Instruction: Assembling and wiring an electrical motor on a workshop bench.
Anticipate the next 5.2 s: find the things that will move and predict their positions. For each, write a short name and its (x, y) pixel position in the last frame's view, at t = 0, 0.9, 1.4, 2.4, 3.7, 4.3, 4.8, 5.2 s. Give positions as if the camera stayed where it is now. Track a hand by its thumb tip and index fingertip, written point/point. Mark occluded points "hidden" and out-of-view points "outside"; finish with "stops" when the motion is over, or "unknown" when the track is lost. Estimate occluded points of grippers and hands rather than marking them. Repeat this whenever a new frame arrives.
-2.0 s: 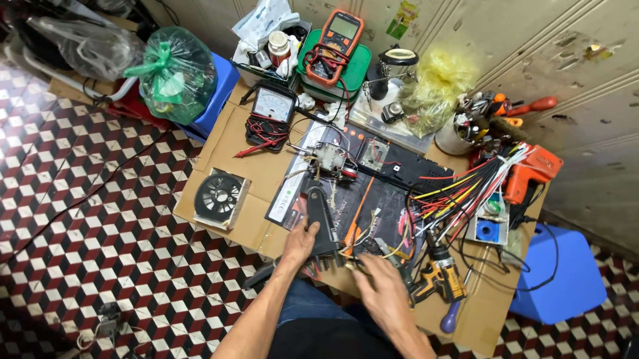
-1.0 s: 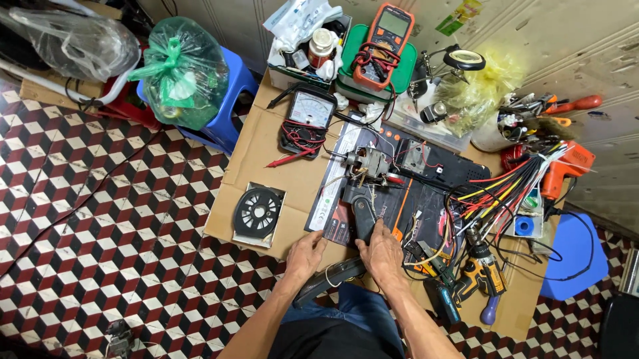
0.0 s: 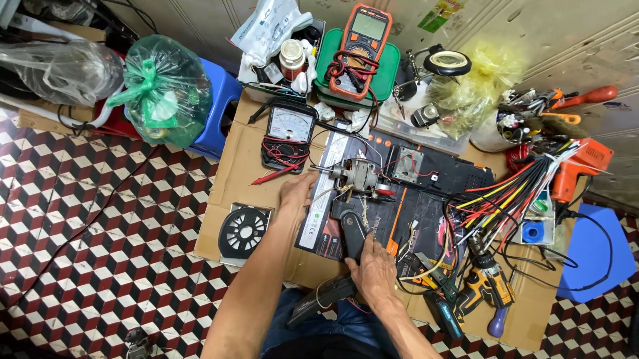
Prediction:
left hand: (317, 174)/(317, 175) (321, 169)/(318, 172) (321, 169)/(318, 171) (321, 169)/(319, 172) (319, 165)/(315, 174) (321, 167)/(320, 170) (321, 167)/(322, 170) (295, 146)/(315, 181)

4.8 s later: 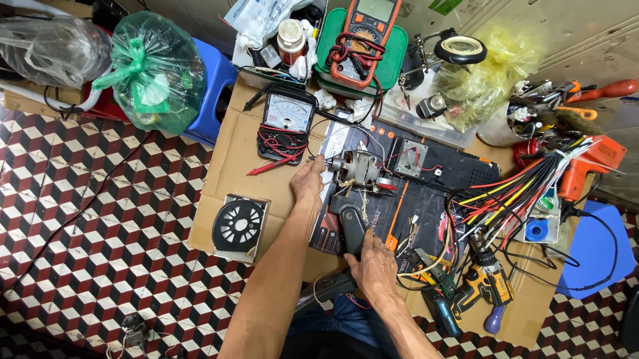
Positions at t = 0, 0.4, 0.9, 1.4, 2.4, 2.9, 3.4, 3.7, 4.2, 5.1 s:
left hand: (322, 157)/(323, 160) (295, 135)/(315, 173) (321, 156)/(322, 160) (291, 146)/(311, 177) (293, 149)/(311, 182) (324, 152)/(320, 164) (313, 151)/(316, 162) (304, 148)/(321, 162) (295, 156)/(321, 162) (312, 156)/(321, 162)

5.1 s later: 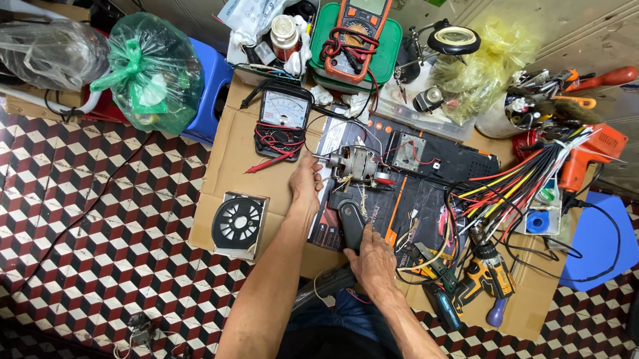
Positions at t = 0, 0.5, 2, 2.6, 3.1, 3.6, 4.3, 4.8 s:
left hand: (308, 154)/(318, 159) (319, 154)/(321, 157) (307, 137)/(321, 165) (317, 151)/(318, 158) (318, 147)/(317, 163) (318, 152)/(319, 156) (306, 148)/(319, 160) (316, 153)/(318, 160)

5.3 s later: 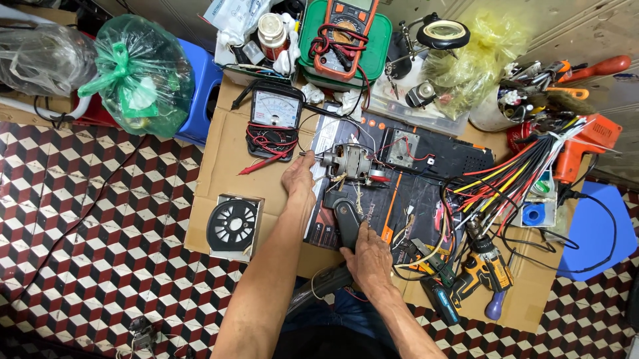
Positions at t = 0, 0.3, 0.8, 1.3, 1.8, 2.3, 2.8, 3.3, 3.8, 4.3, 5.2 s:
left hand: (311, 152)/(312, 156) (311, 151)/(312, 155) (311, 148)/(310, 156) (312, 151)/(312, 156) (316, 143)/(314, 161) (313, 148)/(312, 162) (312, 157)/(317, 161) (313, 151)/(314, 159) (315, 152)/(316, 152) (289, 147)/(310, 168) (307, 156)/(310, 156)

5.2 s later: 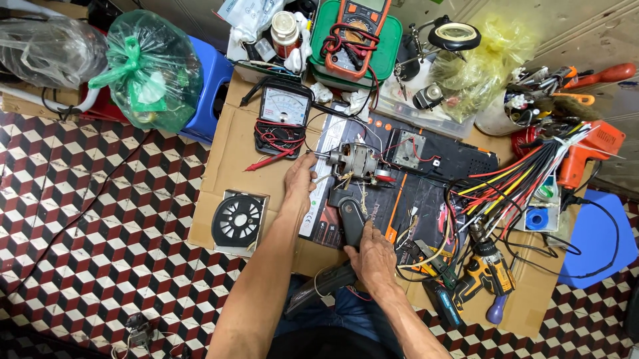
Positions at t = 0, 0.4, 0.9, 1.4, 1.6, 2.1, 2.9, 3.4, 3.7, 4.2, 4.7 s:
left hand: (312, 156)/(315, 156) (299, 150)/(316, 154) (296, 150)/(316, 155) (298, 149)/(316, 155) (298, 149)/(317, 155) (305, 151)/(316, 156) (308, 152)/(318, 156) (313, 152)/(319, 155) (317, 152)/(319, 156) stops

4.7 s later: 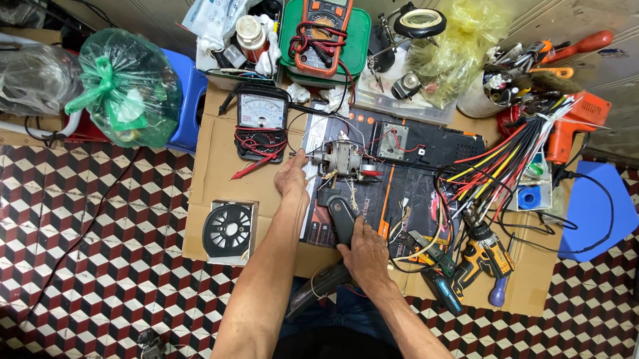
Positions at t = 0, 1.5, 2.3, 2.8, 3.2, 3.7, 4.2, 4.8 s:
left hand: (301, 151)/(304, 155) (298, 144)/(303, 159) (300, 149)/(300, 157) (287, 150)/(299, 158) (282, 150)/(301, 157) (281, 152)/(302, 158) (280, 153)/(303, 158) (288, 150)/(304, 158)

